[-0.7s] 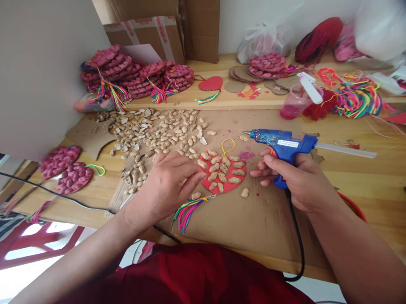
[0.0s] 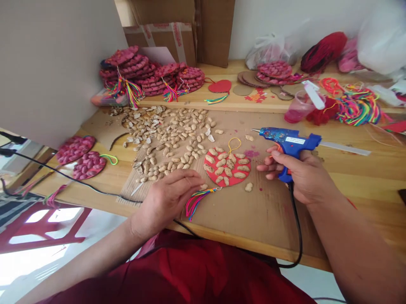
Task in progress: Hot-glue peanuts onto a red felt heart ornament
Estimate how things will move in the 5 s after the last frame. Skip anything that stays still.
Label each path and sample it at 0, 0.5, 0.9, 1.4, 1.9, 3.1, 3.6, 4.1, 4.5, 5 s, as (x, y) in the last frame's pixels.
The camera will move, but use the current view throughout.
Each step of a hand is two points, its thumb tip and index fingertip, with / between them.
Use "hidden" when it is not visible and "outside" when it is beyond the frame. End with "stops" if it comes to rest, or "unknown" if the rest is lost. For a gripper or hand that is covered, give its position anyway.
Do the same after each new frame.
blue hot glue gun: (290, 145) (301, 142) (315, 139) (308, 138) (333, 133) (313, 137) (310, 137) (313, 136) (315, 137) (312, 139)
left hand: (196, 188)/(205, 182) (218, 237)/(215, 229) (210, 247)/(210, 236) (207, 224)/(203, 222) (209, 216)/(205, 215) (212, 219)/(206, 217) (202, 210)/(210, 207) (197, 215)/(201, 210) (195, 210)/(200, 208) (195, 210)/(200, 208)
right hand: (268, 155)/(270, 152) (277, 148)/(278, 147) (291, 143)/(290, 141) (288, 144)/(286, 143) (302, 137)/(302, 135) (286, 143)/(288, 139) (283, 144)/(287, 140) (287, 140)/(289, 139) stops

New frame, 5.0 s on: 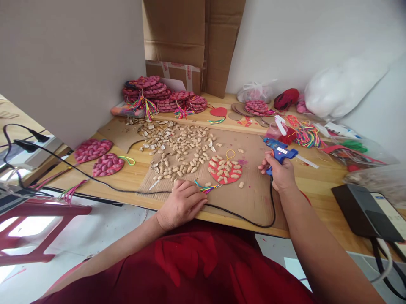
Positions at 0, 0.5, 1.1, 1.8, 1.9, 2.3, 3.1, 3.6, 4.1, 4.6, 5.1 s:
blue hot glue gun: (279, 153) (279, 153) (278, 152) (277, 152) (277, 153) (277, 152) (278, 153) (266, 149) (254, 147) (265, 150) (274, 156)
left hand: (204, 201)/(206, 199) (204, 201)/(206, 199) (205, 201)/(207, 198) (205, 202)/(207, 198) (205, 202)/(207, 198) (204, 199)/(205, 197) (205, 194)/(204, 192) (219, 192)/(215, 186) (214, 186)/(215, 184) (217, 177)/(216, 177) (241, 168)/(237, 167)
right hand: (265, 153)/(266, 154) (264, 154)/(266, 154) (263, 155)/(265, 154) (262, 155)/(266, 155) (262, 154)/(266, 155) (263, 155)/(265, 155) (266, 155)/(264, 156) (256, 153)/(254, 154) (246, 152)/(244, 153) (255, 154)/(253, 155) (265, 156)/(260, 159)

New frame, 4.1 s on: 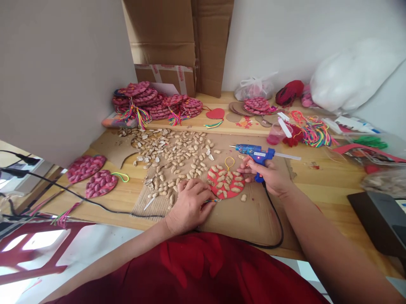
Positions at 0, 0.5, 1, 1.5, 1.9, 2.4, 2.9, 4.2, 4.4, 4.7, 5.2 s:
blue hot glue gun: (256, 155) (269, 159) (279, 164) (278, 164) (279, 164) (293, 175) (294, 202) (289, 215) (290, 214) (290, 213) (291, 209)
peanut shell half: (239, 178) (239, 178) hidden hidden hidden (232, 163) (224, 169) (218, 180) stops
left hand: (214, 201)/(215, 199) (216, 192)/(215, 192) (242, 178)/(238, 177) (241, 178)/(236, 179) (239, 179)/(237, 178) (232, 163)/(226, 166) (222, 170)/(218, 173) (216, 182)/(217, 177) stops
right hand: (247, 162)/(244, 161) (257, 165)/(255, 163) (269, 167)/(264, 167) (268, 167)/(262, 167) (267, 167)/(263, 168) (278, 183)/(269, 181) (277, 208)/(262, 209) (269, 225)/(260, 229) (268, 224)/(260, 227) (268, 222)/(261, 223) (269, 219)/(262, 226)

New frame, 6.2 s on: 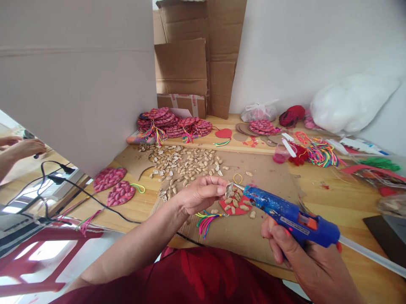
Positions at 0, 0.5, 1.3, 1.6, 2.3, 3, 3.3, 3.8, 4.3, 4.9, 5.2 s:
blue hot glue gun: (291, 219) (287, 218) (288, 226) (287, 226) (286, 225) (287, 226) (286, 225) (288, 224) (285, 225) (301, 203) (308, 193)
peanut shell half: (229, 189) (231, 181) (230, 177) (230, 178) (230, 177) (230, 177) (230, 177) (230, 179) (231, 180) (232, 180) (235, 179)
left hand: (225, 191)/(226, 192) (228, 183)/(228, 183) (228, 178)/(223, 186) (228, 178)/(224, 185) (228, 177)/(224, 186) (227, 177)/(224, 186) (228, 178)/(224, 186) (228, 179)/(225, 186) (229, 180)/(227, 184) (230, 180)/(227, 184) (236, 179)/(231, 181)
right hand: (273, 227)/(268, 237) (269, 225)/(265, 235) (270, 235)/(263, 241) (269, 234)/(262, 231) (268, 235)/(265, 239) (267, 233)/(267, 242) (269, 233)/(268, 242) (271, 232)/(269, 237) (272, 242)/(264, 232) unknown

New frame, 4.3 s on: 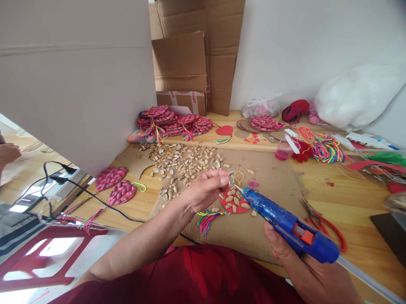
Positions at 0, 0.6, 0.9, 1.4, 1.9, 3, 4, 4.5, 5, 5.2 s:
blue hot glue gun: (288, 225) (305, 202) (312, 192) (310, 188) (287, 190) (283, 190) (282, 190) (284, 189) stops
peanut shell half: (232, 179) (233, 179) (235, 178) (254, 192) hidden hidden hidden hidden hidden hidden
left hand: (229, 179)/(227, 183) (231, 179)/(227, 182) (236, 178)/(231, 180) (253, 193)/(250, 193) (249, 194)/(248, 195) (251, 195)/(248, 196) (253, 193)/(248, 195) (250, 189)/(251, 190) (246, 200)/(254, 195) (252, 206)/(255, 195)

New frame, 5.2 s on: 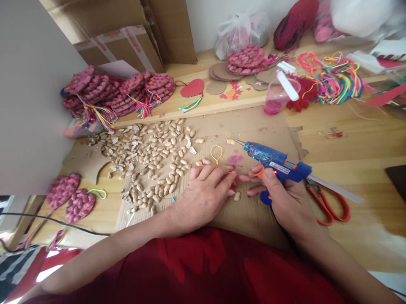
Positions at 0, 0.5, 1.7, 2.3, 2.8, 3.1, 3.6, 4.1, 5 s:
blue hot glue gun: (276, 163) (295, 162) (327, 162) (323, 164) (321, 167) (318, 166) (318, 168) (304, 247) hidden
peanut shell half: (230, 186) (230, 186) (230, 186) (230, 186) hidden hidden hidden (168, 198) (147, 238)
left hand: (231, 192)/(237, 175) (241, 199)/(237, 177) (240, 193)/(235, 177) (223, 179)/(222, 182) (229, 180)/(226, 183) (229, 179)/(225, 183) (228, 180)/(226, 181) (165, 204)/(178, 198) (134, 248)/(165, 221)
right hand: (262, 167)/(255, 170) (285, 164)/(268, 169) (335, 159)/(301, 165) (324, 151)/(301, 166) (326, 168)/(293, 167) (323, 167)/(288, 167) (321, 172)/(288, 170) (269, 263)/(251, 237) outside

